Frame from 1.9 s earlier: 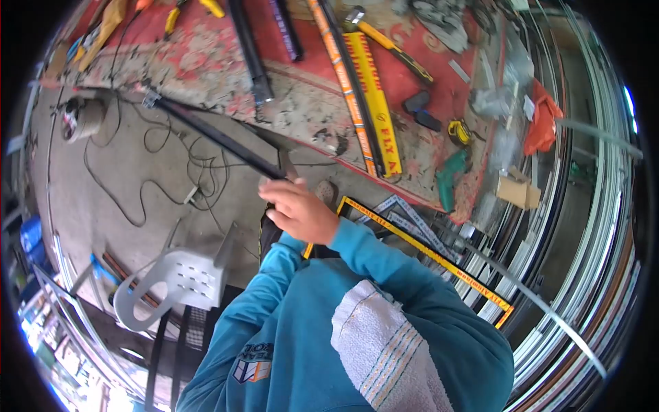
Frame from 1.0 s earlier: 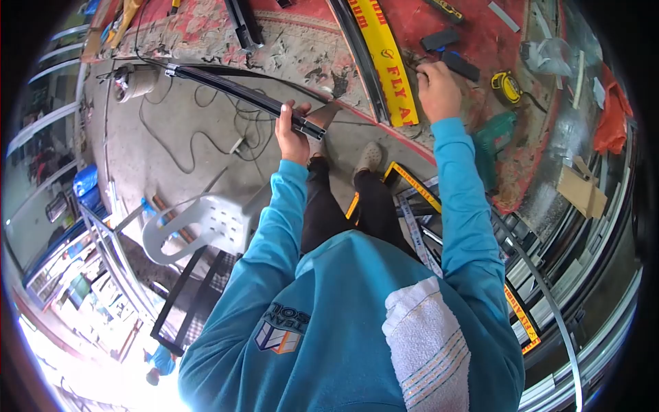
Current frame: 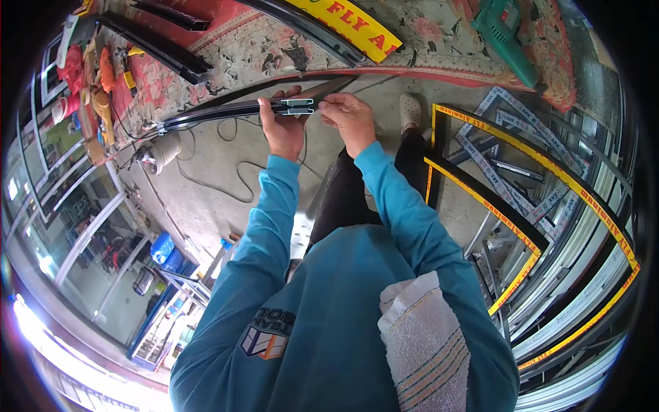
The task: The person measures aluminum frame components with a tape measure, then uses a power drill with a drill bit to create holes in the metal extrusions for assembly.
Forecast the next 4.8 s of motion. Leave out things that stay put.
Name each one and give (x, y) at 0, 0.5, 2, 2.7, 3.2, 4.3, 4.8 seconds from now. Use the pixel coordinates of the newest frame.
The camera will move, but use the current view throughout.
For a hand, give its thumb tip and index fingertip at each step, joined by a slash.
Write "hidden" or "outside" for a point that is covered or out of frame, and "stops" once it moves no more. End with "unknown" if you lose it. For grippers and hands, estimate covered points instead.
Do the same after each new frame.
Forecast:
black aluminum window frame: (237, 109) (233, 110) (220, 119) (220, 120) (226, 111) stops
green power drill: (501, 33) (501, 33) (497, 14) (522, 127) (385, 119) (377, 119) (371, 113)
left hand: (257, 100)/(282, 92) (255, 102)/(280, 92) (242, 115)/(251, 103) (234, 118)/(253, 104) (236, 108)/(253, 99) stops
right hand: (326, 104)/(327, 99) (321, 105)/(320, 102) (483, 30)/(520, 9) (552, 148)/(512, 114) (401, 128)/(386, 107) (396, 121)/(376, 109) (386, 115)/(370, 104)

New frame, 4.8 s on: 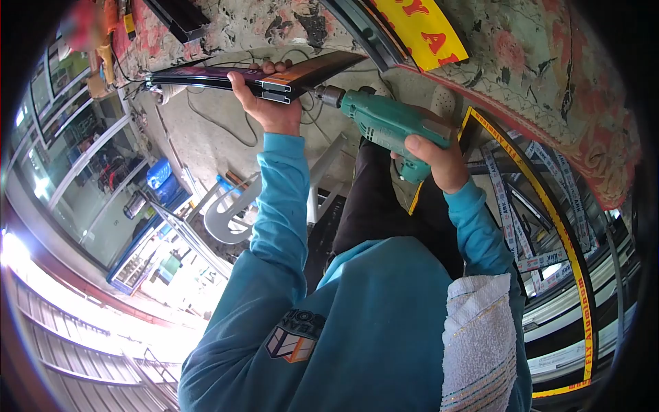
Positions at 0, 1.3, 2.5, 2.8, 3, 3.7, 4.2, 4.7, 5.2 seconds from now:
black aluminum window frame: (218, 78) (207, 77) (211, 78) (191, 76) (194, 79) (233, 86) stops
green power drill: (393, 124) (372, 104) (387, 100) (376, 102) (371, 113) (366, 114) (362, 116) (350, 114) (356, 109)
left hand: (226, 79)/(255, 68) (217, 74)/(240, 65) (199, 100)/(225, 63) (187, 73)/(214, 60) (191, 74)/(210, 64) (187, 83)/(205, 75) stops
right hand: (410, 141)/(396, 113) (391, 124)/(381, 87) (403, 121)/(397, 87) (383, 113)/(381, 91) (376, 141)/(388, 104) (365, 153)/(378, 85) (367, 155)/(366, 87) (363, 148)/(342, 89) (361, 148)/(359, 78)

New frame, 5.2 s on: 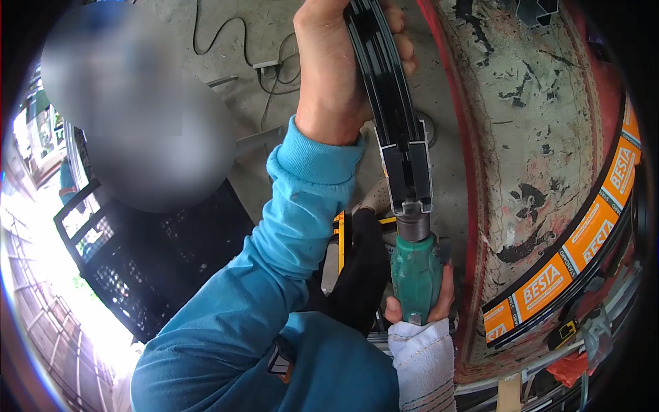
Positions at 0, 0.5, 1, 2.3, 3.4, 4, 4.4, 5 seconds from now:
black aluminum window frame: (383, 77) (384, 77) (386, 62) (367, 50) (162, 65) hidden hidden (22, 239)
green power drill: (415, 273) (417, 271) (418, 271) (408, 274) outside (498, 383) (494, 378) (494, 378)
left hand: outside outside outside outside (183, 65)/(192, 65) unknown
right hand: (381, 306)/(450, 259) (384, 301)/(451, 256) (387, 299)/(449, 259) (381, 295)/(446, 261) outside (473, 363)/(505, 383) (475, 354)/(504, 368) (238, 41)/outside

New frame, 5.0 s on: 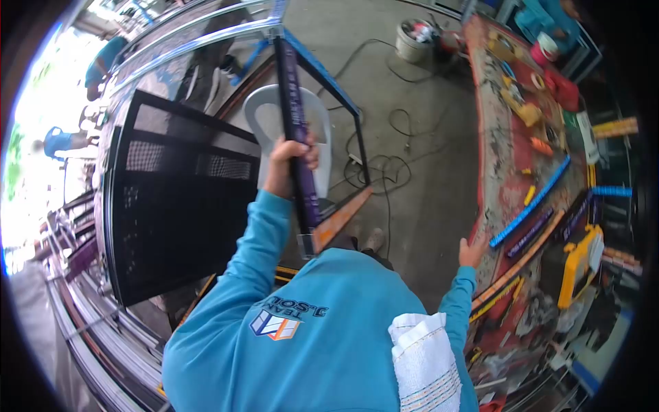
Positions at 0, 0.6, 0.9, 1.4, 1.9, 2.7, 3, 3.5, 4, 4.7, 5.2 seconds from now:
black aluminum window frame: (307, 139) (341, 76) (376, 1) outside outside (483, 25) (480, 35) (481, 29) (481, 35) (480, 48) (480, 48)
left hand: (302, 148)/(308, 125) (295, 88)/(306, 62) (334, 25)/(336, 13) outside outside/(463, 2) (483, 40)/(483, 43) (481, 47)/(481, 51) (484, 41)/(482, 45) (482, 40)/(480, 45) (418, 65)/(418, 69) (408, 48)/(402, 50)
right hand: (463, 239)/(485, 231) (462, 230)/(480, 232) (465, 221)/(474, 229) (465, 219)/(470, 233) (459, 141)/(455, 148) (358, 131)/(359, 137) (365, 130)/(368, 134) (393, 106)/(394, 115) (389, 119)/(387, 130) (401, 103)/(398, 109) (394, 97)/(390, 102)

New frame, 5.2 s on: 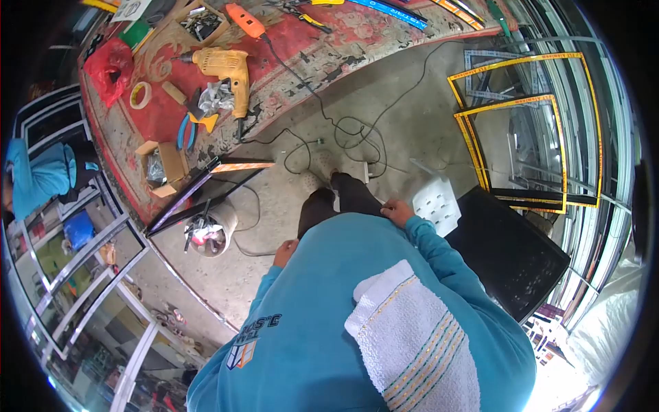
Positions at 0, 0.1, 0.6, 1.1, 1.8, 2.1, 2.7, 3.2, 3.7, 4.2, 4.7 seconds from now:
left hand: (295, 240)/(295, 241) (296, 240)/(295, 243) (326, 202)/(318, 210) (393, 132)/(386, 140) unknown
right hand: (382, 210)/(383, 208) (386, 209)/(387, 207) (429, 191)/(429, 190) (467, 84)/(464, 81) (475, 104)/(473, 103) (486, 59)/(483, 61) (482, 79)/(480, 80) (484, 72)/(481, 73) (474, 65)/(469, 64) (510, 88)/(507, 87) (516, 98)/(511, 97)

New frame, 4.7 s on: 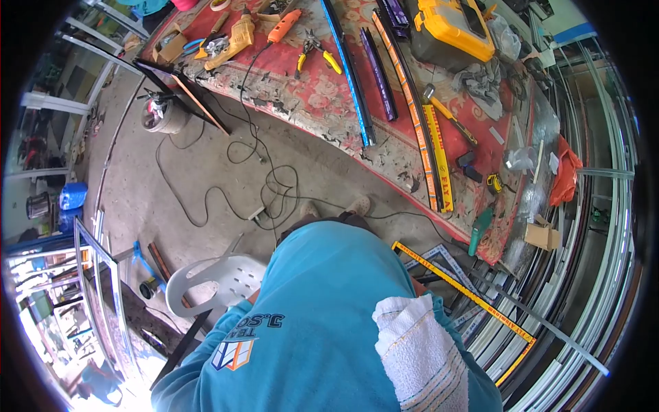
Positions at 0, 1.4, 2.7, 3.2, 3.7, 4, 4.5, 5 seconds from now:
left hand: (277, 299)/(279, 288) (269, 305)/(271, 294) (261, 256)/(271, 260) (261, 260)/(274, 261) (273, 279)/(281, 277) (274, 284)/(281, 280) (274, 286)/(279, 281) (275, 256)/(275, 243)
right hand: (390, 292)/(391, 290) (387, 312)/(383, 308) (395, 231)/(392, 226) (391, 230)/(389, 225) (387, 230)/(386, 226) (385, 233)/(384, 228) (387, 242)/(386, 236) (395, 193)/(405, 182)

